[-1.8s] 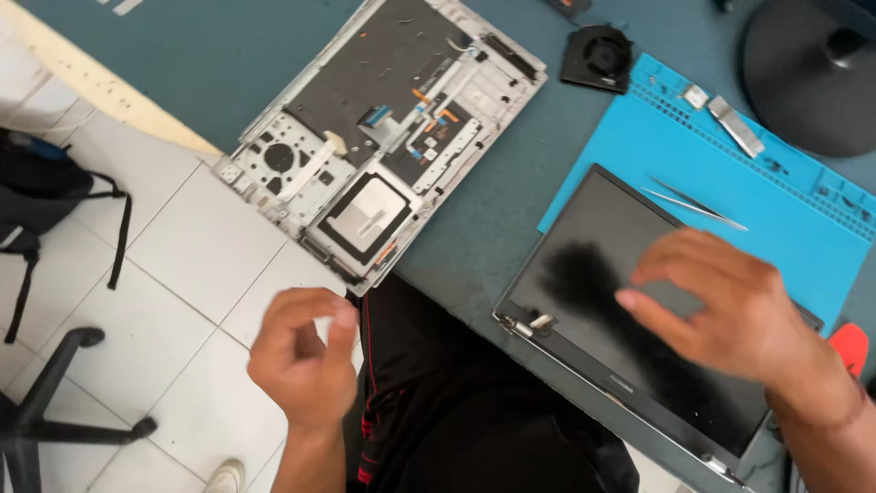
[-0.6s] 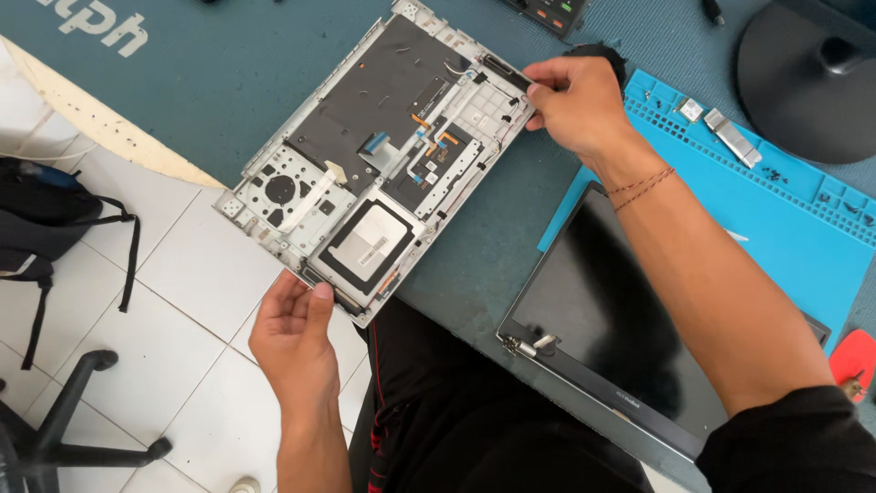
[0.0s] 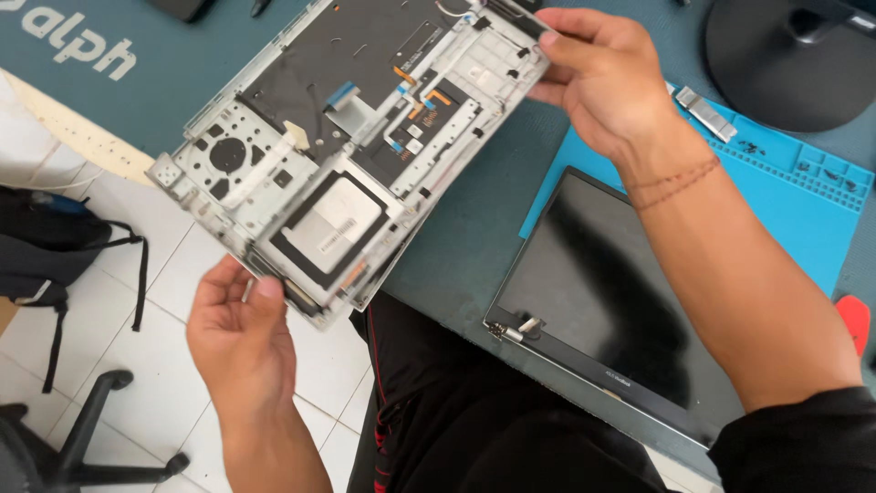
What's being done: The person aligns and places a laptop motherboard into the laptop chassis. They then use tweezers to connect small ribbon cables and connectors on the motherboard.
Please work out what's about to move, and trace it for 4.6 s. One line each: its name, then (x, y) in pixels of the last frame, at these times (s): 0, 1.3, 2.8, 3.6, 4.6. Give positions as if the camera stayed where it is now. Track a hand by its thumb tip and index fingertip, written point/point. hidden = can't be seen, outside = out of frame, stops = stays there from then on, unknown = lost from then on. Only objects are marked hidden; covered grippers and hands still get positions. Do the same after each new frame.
silver laptop chassis (keyboard deck): (349, 137) outside (834, 306) (787, 325) (821, 225)
left hand: (273, 290)/(240, 264) (632, 412)/(647, 382) (639, 332)/(616, 277) (572, 172)/(619, 195) (579, 210)/(590, 180)
right hand: (544, 43)/(539, 26) outside outside outside/(859, 324) outside

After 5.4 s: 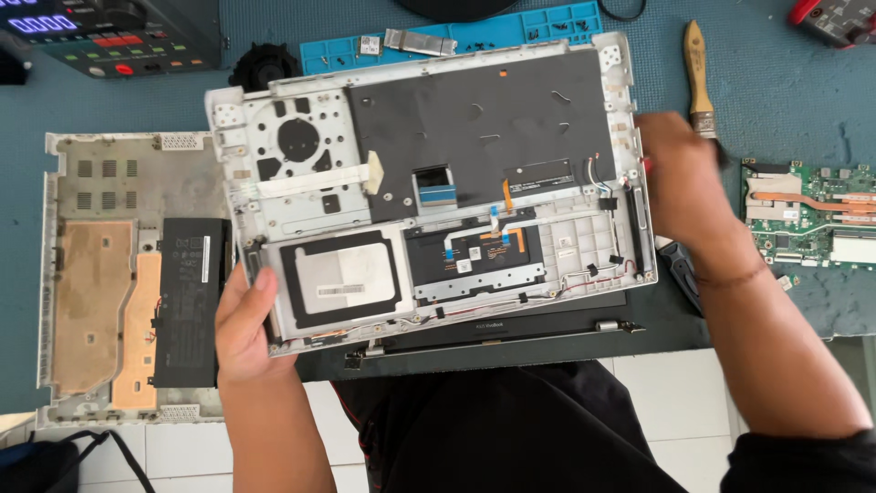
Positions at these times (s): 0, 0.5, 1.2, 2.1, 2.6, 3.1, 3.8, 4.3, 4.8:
silver laptop chassis (keyboard deck): (435, 192) (364, 170) (323, 157) (369, 142) (460, 198) (394, 187) (303, 141) (391, 150) (444, 232)
black laptop screen assembly: (486, 281) (494, 269) (500, 255) (504, 257) (488, 272) (515, 256) (473, 236) (496, 247) (478, 232)
left hand: (270, 282)/(288, 239) (186, 293)/(206, 232) (115, 342)/(112, 249) (149, 317)/(172, 232) (277, 317)/(306, 262) (203, 332)/(221, 251) (105, 292)/(110, 203) (189, 283)/(222, 220) (273, 339)/(301, 292)
right hand: (643, 175)/(637, 172) (565, 186)/(553, 163) (579, 196)/(528, 124) (530, 302)/(548, 268) (490, 328)/(503, 298) (480, 313)/(489, 300) (496, 350)/(486, 360) (331, 311)/(304, 274) (641, 380)/(667, 378)

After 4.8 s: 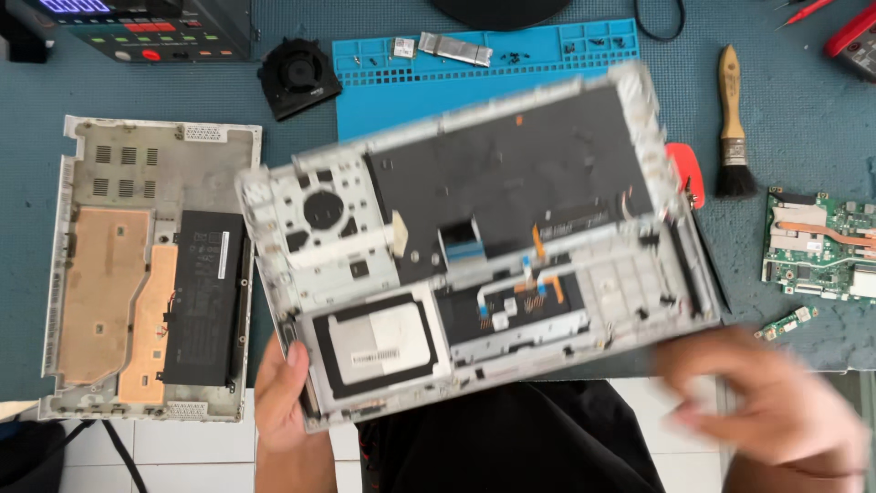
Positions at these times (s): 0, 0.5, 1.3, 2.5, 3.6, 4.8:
silver laptop chassis (keyboard deck): (476, 249) (485, 296) (498, 262) (501, 250) stops
black laptop screen assembly: (508, 254) (493, 241) stops
left hand: (297, 351)/(326, 302) (348, 373)/(351, 330) (385, 330)/(357, 279) (389, 320)/(350, 280) (375, 288)/(356, 262) (370, 294)/(350, 263)
right hand: (673, 417)/(701, 417) (649, 280)/(648, 259) (647, 248)/(646, 233) (639, 245)/(649, 220) (629, 280)/(649, 257) (649, 280)/(648, 256)

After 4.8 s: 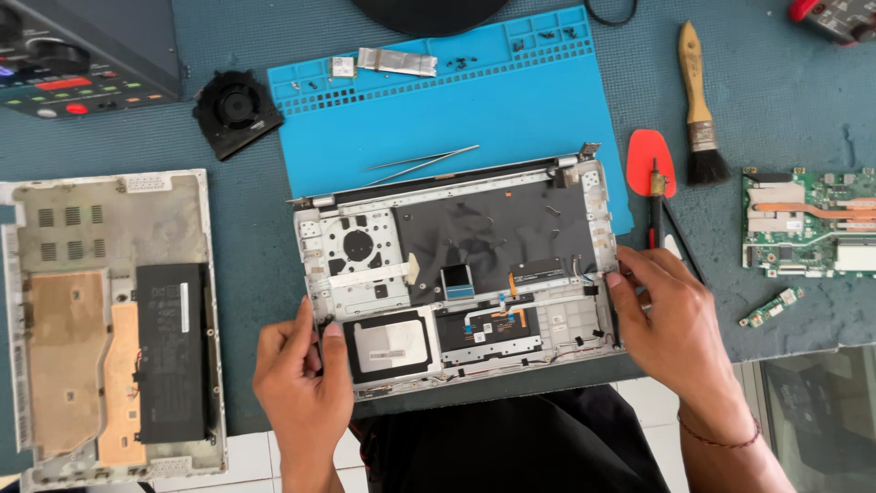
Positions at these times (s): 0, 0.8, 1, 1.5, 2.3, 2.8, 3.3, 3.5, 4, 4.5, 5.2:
silver laptop chassis (keyboard deck): (457, 275) (458, 283) (458, 281) (457, 281) (482, 328) (484, 338) (480, 330) (480, 328) (478, 320) (453, 317) (458, 294)
left hand: (333, 337)/(309, 306) (330, 341)/(307, 305) (330, 342)/(306, 305) (330, 339)/(307, 307) (322, 380)/(321, 371) (323, 382)/(318, 362) (330, 389)/(327, 330) (336, 387)/(323, 331) (315, 369)/(325, 309) (262, 348)/(315, 285) (216, 312)/(287, 258)
right hand: (619, 287)/(617, 261) (617, 285)/(617, 259) (615, 285)/(617, 260) (615, 285)/(616, 261) (652, 307)/(639, 283) (651, 311)/(641, 287) (648, 304)/(642, 281) (641, 306)/(640, 281) (643, 304)/(638, 280) (637, 314)/(637, 263) (683, 247)/(624, 242)

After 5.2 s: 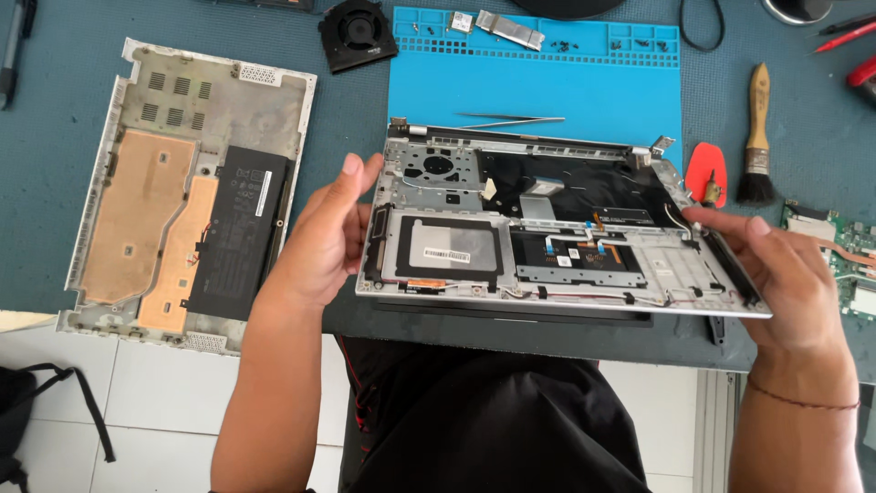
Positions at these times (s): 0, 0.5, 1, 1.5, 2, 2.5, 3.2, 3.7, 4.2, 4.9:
silver laptop chassis (keyboard deck): (545, 226) (551, 222) (533, 241) (549, 233) (545, 228) (539, 229) (534, 227) (533, 226) stops
left hand: (351, 169)/(386, 167) (349, 166)/(385, 167) (407, 225)/(390, 175) (408, 213)/(387, 172) (397, 180)/(386, 161) (404, 199)/(386, 159) (420, 221)/(385, 174) (422, 225)/(388, 181) (423, 227)/(386, 182) (423, 228)/(383, 186)
right hand: (757, 224)/(694, 221) (782, 208)/(701, 215) (671, 259)/(665, 232) (699, 238)/(685, 216) (710, 234)/(687, 210) (686, 242)/(677, 210) (646, 259)/(664, 210) (638, 260)/(664, 212) (620, 262)/(660, 214) (610, 265)/(660, 218)

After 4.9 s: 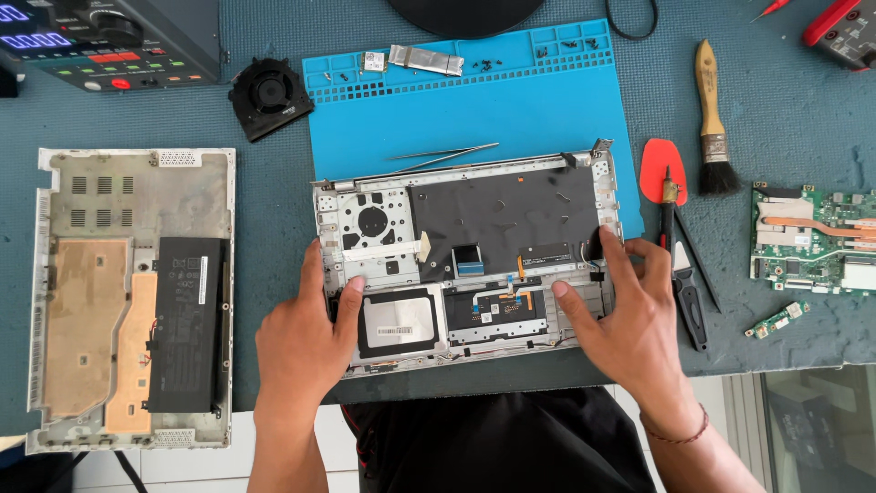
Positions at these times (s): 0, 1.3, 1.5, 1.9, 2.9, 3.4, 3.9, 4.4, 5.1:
green motherboard with copper heat pipe: (824, 240) (824, 240) (824, 240) (824, 240) (803, 245) (832, 250) (860, 244) (704, 302) (492, 263)
left hand: (358, 293)/(316, 251) (361, 295)/(315, 258) (369, 290)/(324, 269) (620, 390)/(603, 379) (714, 419)/(701, 414) (702, 426)/(694, 425) (694, 405)/(700, 396) (657, 335)/(661, 333) (395, 361)/(401, 315)
right hand: (560, 297)/(607, 236) (572, 287)/(617, 240) (583, 290)/(621, 244) (749, 313)/(770, 282) (838, 314)/(836, 190) (841, 319)/(858, 193) (857, 321)/outside (753, 393)/(786, 273) (582, 362)/(654, 229)

